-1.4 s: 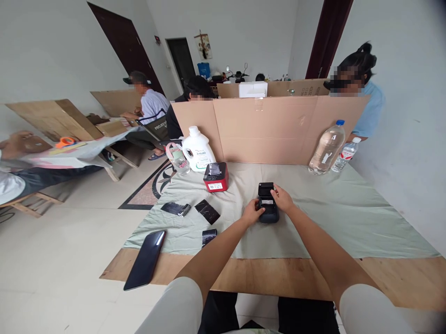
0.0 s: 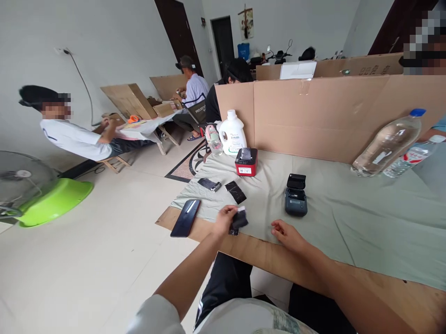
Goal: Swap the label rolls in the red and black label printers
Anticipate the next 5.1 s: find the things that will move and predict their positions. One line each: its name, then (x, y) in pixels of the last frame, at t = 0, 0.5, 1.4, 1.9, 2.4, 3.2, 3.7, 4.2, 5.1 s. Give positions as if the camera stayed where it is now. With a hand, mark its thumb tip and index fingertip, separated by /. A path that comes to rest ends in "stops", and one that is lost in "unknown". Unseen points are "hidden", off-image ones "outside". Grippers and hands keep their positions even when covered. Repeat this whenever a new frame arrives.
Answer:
black and white label roll: (239, 218) (217, 216) (218, 214) stops
black label roll with white streaks: (210, 184) (210, 184) (266, 198) (299, 202) (298, 201) (297, 200) (297, 205) hidden hidden
left hand: (238, 209)/(237, 209) (215, 203)/(217, 201) (262, 189)/(266, 191) (299, 194)/(299, 190) (295, 195)/(297, 192) (292, 180)/(291, 177) (297, 187)/(299, 191) (287, 201)/(298, 197) (282, 232)/(288, 223)
right hand: (272, 230)/(270, 225) (275, 232)/(272, 230) (278, 213)/(281, 201) (298, 210)/(302, 205) (301, 208)/(302, 202) (301, 209)/(301, 202) (302, 209)/(299, 204) (292, 218)/(300, 196) (288, 205)/(306, 193)

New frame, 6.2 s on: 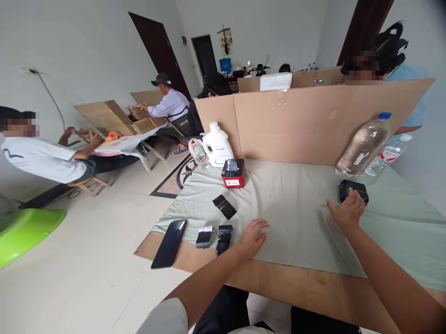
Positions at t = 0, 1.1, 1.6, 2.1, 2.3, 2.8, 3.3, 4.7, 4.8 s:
red label printer: (233, 173) (234, 171) (270, 188) (292, 207) (291, 208) stops
left hand: (264, 234)/(269, 226) (246, 177)/(226, 172) (275, 199)/(255, 182) (297, 230)/(278, 208) (284, 221)/(274, 205) (278, 206)/(276, 203) (279, 208)/(277, 202) (280, 203)/(280, 185) (282, 197)/(279, 182)
right hand: (328, 198)/(350, 189) (270, 229)/(266, 223) (283, 205)/(287, 194) (300, 212)/(306, 200) (300, 212)/(307, 198) (297, 208)/(294, 210) (294, 217)/(296, 201) (297, 223)/(295, 208) (296, 223)/(295, 208)

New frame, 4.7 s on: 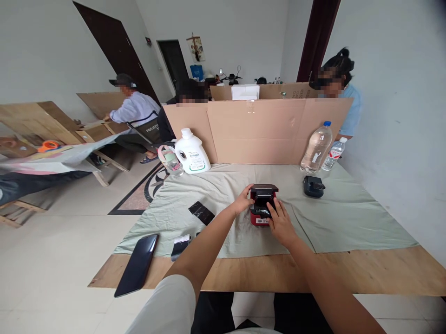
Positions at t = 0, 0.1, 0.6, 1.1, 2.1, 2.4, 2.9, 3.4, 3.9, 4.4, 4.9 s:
black label roll: (201, 212) (201, 212) (201, 212) (201, 212) (201, 212) (201, 212) (205, 214) (264, 211) (266, 208) (264, 204) (265, 204)
black label roll: hidden (262, 204) (264, 203) (264, 204) (177, 224) (179, 218) stops
left hand: (254, 201)/(254, 184) (256, 195)/(253, 182) (261, 197)/(262, 196) (266, 195)/(266, 194) (173, 221)/(175, 214) (184, 218)/(186, 205) (203, 210)/(202, 205) (261, 208)/(267, 196) (262, 201)/(266, 194) (263, 202)/(265, 200) (261, 195)/(266, 197)
right hand: (270, 217)/(267, 203) (269, 217)/(267, 204) (262, 223)/(269, 202) (262, 224)/(270, 201) (262, 224)/(271, 201) (263, 223)/(270, 201) (264, 222)/(270, 201) (266, 212)/(270, 202) stops

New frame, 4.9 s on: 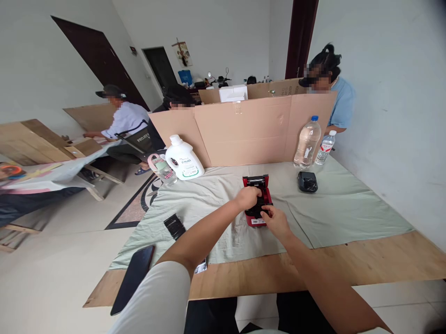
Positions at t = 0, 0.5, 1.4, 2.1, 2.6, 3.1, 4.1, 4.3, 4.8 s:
black label printer: (307, 182) (307, 182) (307, 182) (307, 182) (307, 182) (307, 182) (280, 181) (258, 202) (257, 210)
red label printer: (257, 202) (259, 206) (259, 201) (258, 204) (207, 183) (203, 185) stops
left hand: (255, 196)/(261, 197) (253, 188)/(257, 185) (259, 209)/(259, 202) unknown
right hand: (262, 212)/(261, 208) (263, 212)/(261, 209) (258, 220)/(264, 202) (260, 212)/(270, 198) (207, 190)/(213, 176) (222, 193)/(228, 179) (277, 190)/(291, 177) (256, 211)/(268, 195) (251, 221)/(265, 205)

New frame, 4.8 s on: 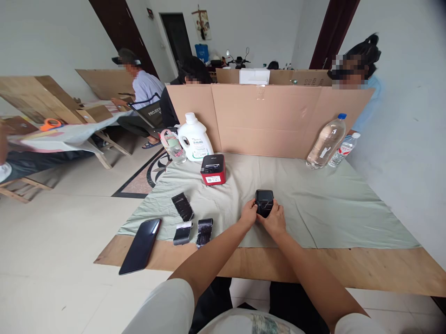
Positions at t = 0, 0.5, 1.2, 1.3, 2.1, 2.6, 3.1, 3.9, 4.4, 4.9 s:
right hand: (257, 211)/(273, 198) (262, 213)/(265, 204) (263, 213)/(266, 204) (265, 209)/(266, 204) (267, 201)/(273, 195) (267, 202)/(271, 196) (267, 202)/(271, 196) (272, 196)/(273, 191) (267, 196)/(265, 193) (267, 199)/(266, 196)

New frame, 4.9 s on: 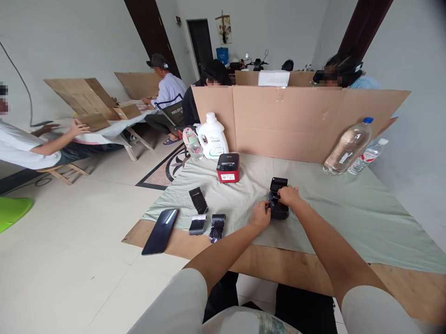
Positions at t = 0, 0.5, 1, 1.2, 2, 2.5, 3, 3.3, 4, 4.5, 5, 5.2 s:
black label roll with white streaks: (278, 203) (280, 204) (259, 216) (230, 207) (218, 215) (222, 221) (230, 211) stops
crinkled black label roll: (217, 227) (217, 227) (217, 227) (217, 227) (217, 227) (236, 234) (287, 204) (289, 203) (289, 202) (290, 202) hidden hidden
left hand: (268, 209)/(270, 203) (265, 207)/(266, 203) (265, 207)/(263, 203) (238, 199)/(236, 195) (216, 211)/(223, 204) (215, 213)/(223, 207) (277, 200)/(281, 193) (280, 198)/(283, 194) (282, 198)/(281, 196) (276, 182)/(280, 175) (277, 202)/(282, 199) (279, 206)/(282, 199)
right hand: (280, 201)/(278, 198) (282, 199)/(280, 194) (271, 211)/(270, 208) (271, 218)/(272, 217) (246, 222)/(240, 221) (241, 218)/(236, 219) (287, 197)/(281, 194) (292, 202)/(287, 195) (292, 206)/(286, 197) (289, 213)/(280, 204) (288, 211)/(281, 202) (278, 213)/(283, 198)

